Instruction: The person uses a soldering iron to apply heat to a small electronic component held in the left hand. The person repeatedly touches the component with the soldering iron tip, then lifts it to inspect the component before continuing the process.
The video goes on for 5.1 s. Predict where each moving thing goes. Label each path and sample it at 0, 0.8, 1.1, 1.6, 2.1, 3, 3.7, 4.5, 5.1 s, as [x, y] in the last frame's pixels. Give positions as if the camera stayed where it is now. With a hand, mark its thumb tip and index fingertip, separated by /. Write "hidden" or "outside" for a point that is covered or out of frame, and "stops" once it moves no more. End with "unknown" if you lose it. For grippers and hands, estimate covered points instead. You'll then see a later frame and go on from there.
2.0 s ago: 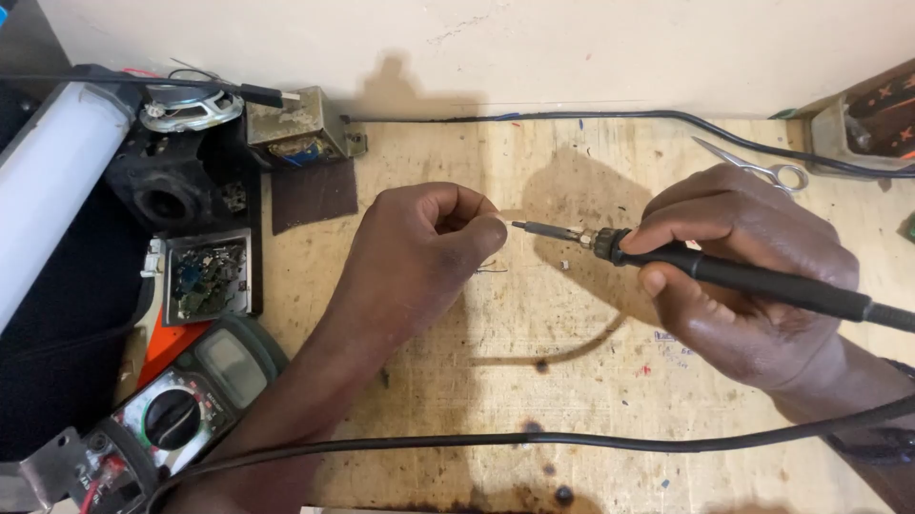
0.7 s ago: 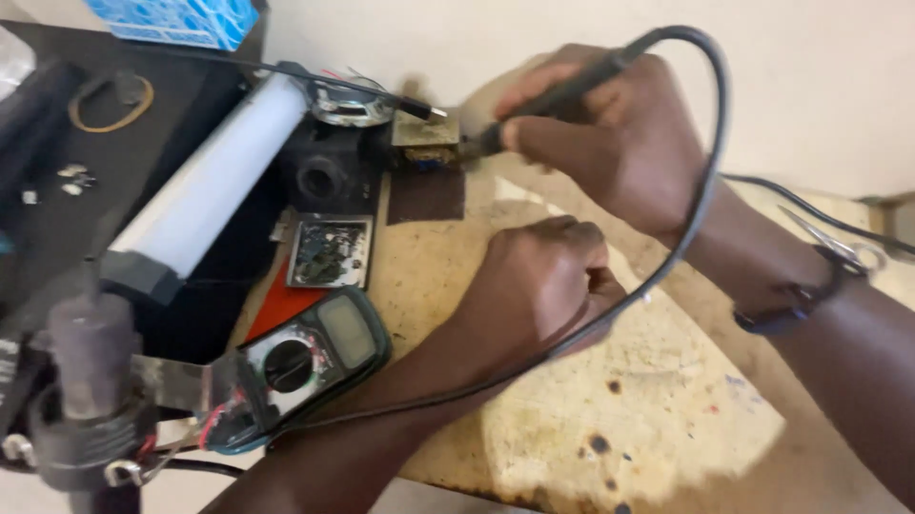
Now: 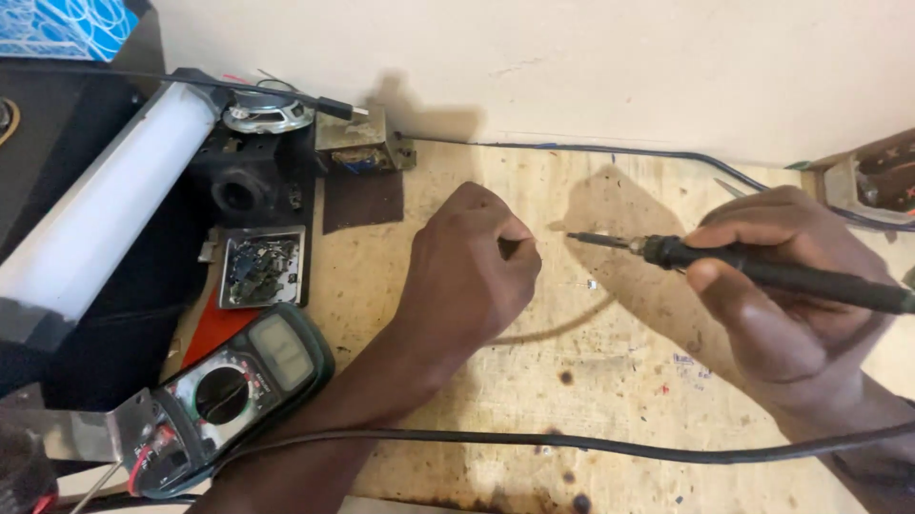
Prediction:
black soldering iron: [732, 261] [701, 260] [700, 259] [700, 260] [701, 263] [699, 265] [704, 266] [698, 266] [693, 266]
right hand: [692, 257]/[702, 240] [671, 239]/[683, 283] [674, 243]/[672, 256] [672, 243]/[673, 265] [671, 246]/[674, 256] [668, 252]/[667, 252] [674, 247]/[677, 252] [666, 247]/[670, 249] [660, 253]/[664, 252]

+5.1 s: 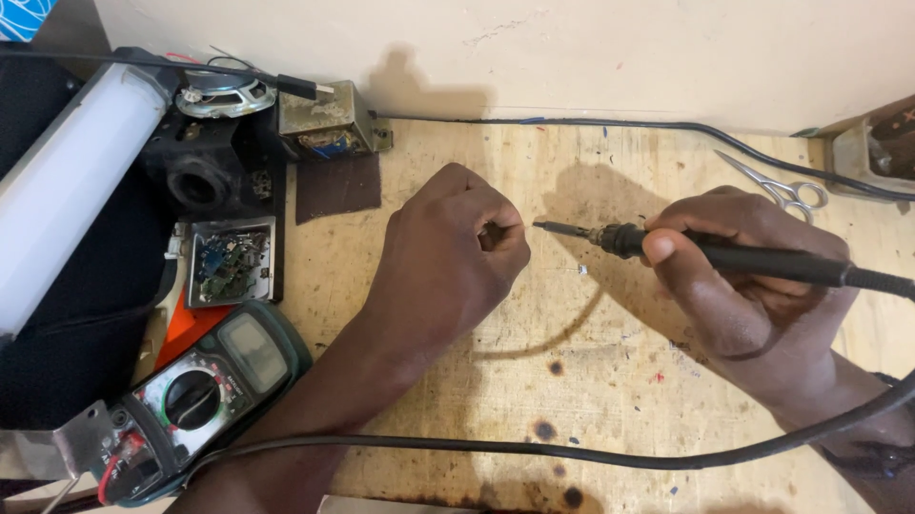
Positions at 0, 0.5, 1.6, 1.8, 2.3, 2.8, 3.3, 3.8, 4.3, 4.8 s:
black soldering iron: [686, 250] [686, 252] [743, 217] [760, 200] [710, 246] [697, 260] [697, 263] [687, 264] [693, 266] [703, 261]
short thin wire: [526, 226] [526, 225] [511, 214] [508, 213] [514, 206] [521, 213] stops
left hand: [511, 237]/[512, 247] [511, 237]/[512, 247] [506, 228]/[497, 248] [508, 225]/[507, 239] [512, 220]/[507, 223] [512, 225]/[507, 240] stops
right hand: [650, 237]/[655, 235] [652, 239]/[654, 241] [707, 211]/[703, 180] [732, 186]/[729, 161] [672, 244]/[673, 224] [656, 254]/[659, 229] [649, 257]/[658, 230] [645, 264]/[649, 237] [650, 260]/[655, 232] [659, 260]/[659, 228]

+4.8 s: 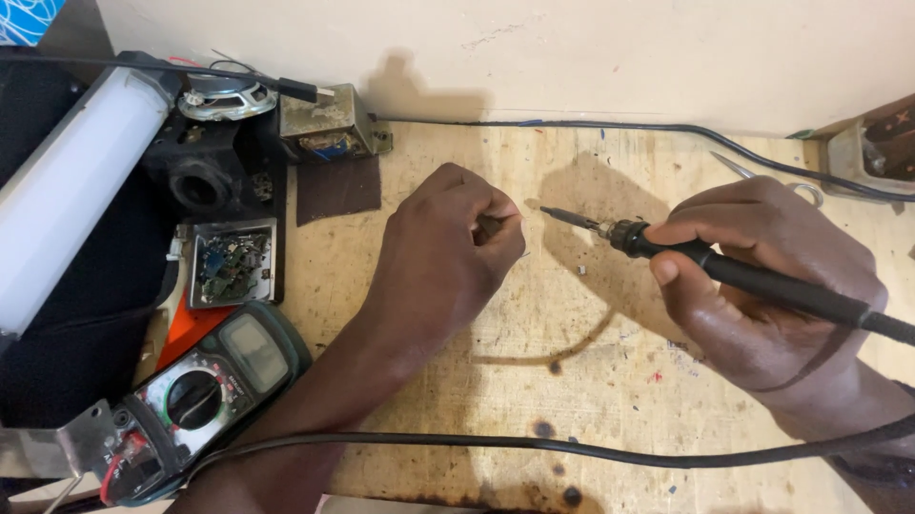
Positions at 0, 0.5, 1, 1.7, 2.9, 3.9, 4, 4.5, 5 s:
black soldering iron: [701, 260] [502, 92] [422, 97] [760, 225] [779, 259] [764, 268] [763, 266] [687, 237] [663, 227]
short thin wire: [522, 216] hidden hidden hidden [570, 256] [569, 263] [568, 264] [584, 263] [606, 269]
left hand: [510, 227]/[510, 236] [503, 241]/[493, 246] [489, 241]/[479, 261] [544, 260]/[549, 263] [567, 266]/[565, 264] [558, 267]/[563, 277] [562, 268]/[561, 278] [581, 268]/[580, 264] [588, 265]/[593, 270]
right hand: [657, 258]/[657, 227] [453, 117]/[453, 96] [395, 127]/[393, 141] [723, 219]/[744, 188] [739, 253]/[733, 236] [722, 262]/[721, 243] [723, 265]/[721, 238] [677, 277]/[646, 272] [624, 289]/[628, 248]

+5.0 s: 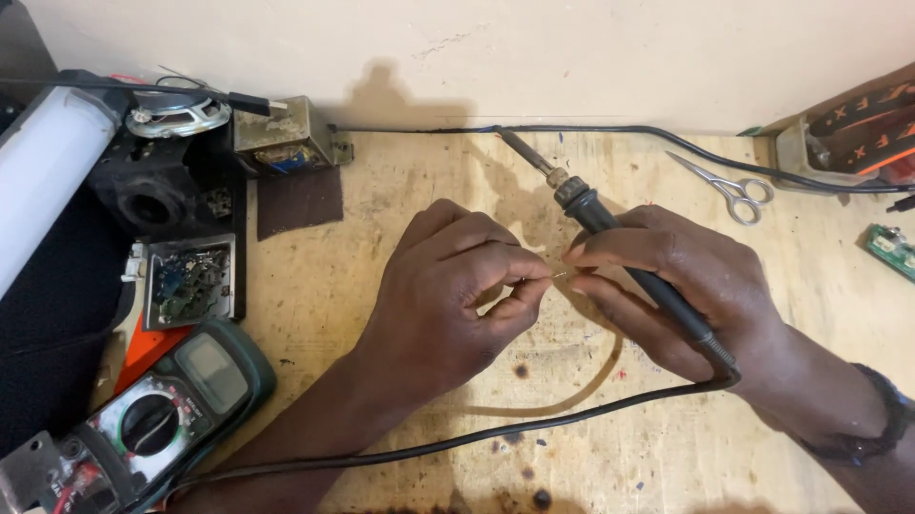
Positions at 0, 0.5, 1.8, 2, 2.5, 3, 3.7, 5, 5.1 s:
black soldering iron: [608, 233] [601, 233] [611, 242] [662, 227] [577, 227] [564, 220] [609, 207] [717, 239] [709, 248]
short thin wire: [558, 276] [521, 243] [530, 277] [530, 276] [532, 277] [531, 270] [531, 267] hidden hidden
left hand: [542, 272]/[545, 277] [509, 251]/[516, 237] [507, 283]/[497, 308] [505, 283]/[494, 310] [506, 284]/[501, 306] [508, 280]/[519, 280] [516, 270]/[521, 276] [507, 266]/[514, 261] [503, 272]/[505, 268]
right hand: [575, 295]/[575, 255] [580, 284]/[579, 255] [584, 270]/[573, 255] [647, 254]/[624, 205] [569, 285]/[550, 264] [553, 269]/[535, 251] [598, 257]/[579, 227] [704, 241]/[682, 209] [705, 249]/[674, 220]

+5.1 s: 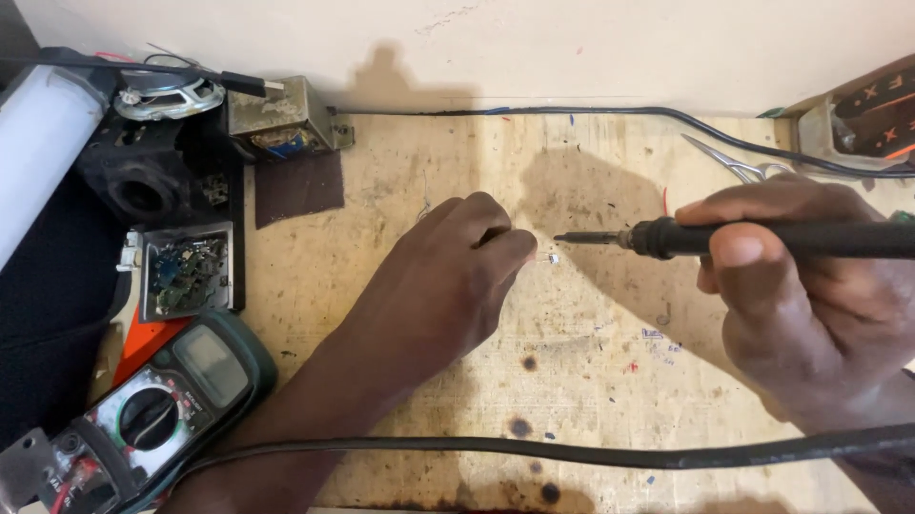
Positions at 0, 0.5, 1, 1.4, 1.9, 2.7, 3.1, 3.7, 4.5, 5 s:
black soldering iron: [738, 238] [729, 253] [720, 260] [717, 260] [716, 260] [721, 256] [709, 261] stops
left hand: [513, 263]/[514, 258] [523, 268]/[515, 269] [526, 265]/[503, 282] [529, 269]/[522, 275] [529, 266]/[523, 275] [527, 265]/[520, 276] [531, 269]/[521, 278] [531, 269]/[519, 280] [532, 267]/[524, 274] [533, 270]/[530, 271]
right hand: [735, 240]/[698, 208] [726, 249]/[689, 231] [705, 258]/[682, 232] [693, 263]/[683, 227] [686, 266]/[676, 234] [697, 256]/[682, 222] [681, 269]/[670, 239] [678, 272]/[665, 235] [674, 268]/[668, 239] [674, 273]/[659, 235]

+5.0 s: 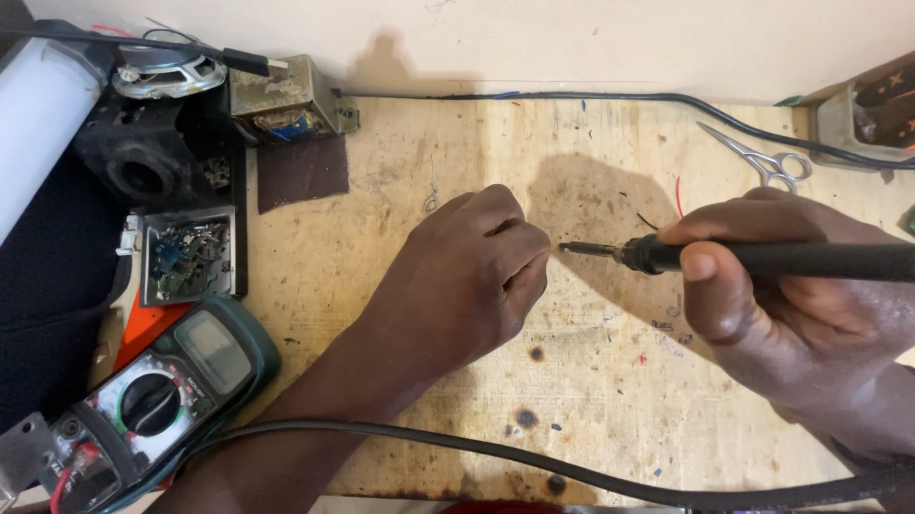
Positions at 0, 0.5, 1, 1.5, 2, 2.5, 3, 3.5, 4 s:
black soldering iron: [725, 257] [724, 257] [725, 261] [740, 253] [692, 203] [664, 204] [667, 204] [663, 202] [606, 216]
tiny silver connector: [562, 250] [562, 250] [562, 250] [562, 250] [588, 241] [606, 258] [612, 265] [609, 263] [579, 261]
short thin wire: [553, 250] [552, 250] [554, 249] [553, 248] [573, 244] [591, 264] [598, 268] [591, 264] [561, 252]
left hand: [542, 260]/[539, 261] [543, 263]/[544, 255] [543, 259]/[537, 260] [547, 259]/[537, 261] [550, 245]/[550, 249] [574, 266]/[571, 260] [585, 271]/[579, 265] [569, 262]/[567, 261] [540, 254]/[538, 262]
right hand: [692, 264]/[676, 224] [691, 260]/[679, 227] [689, 266]/[674, 229] [725, 265]/[704, 203] [669, 250]/[647, 221] [609, 281]/[633, 227] [610, 285]/[645, 222] [607, 287]/[640, 224] [598, 278]/[576, 246]

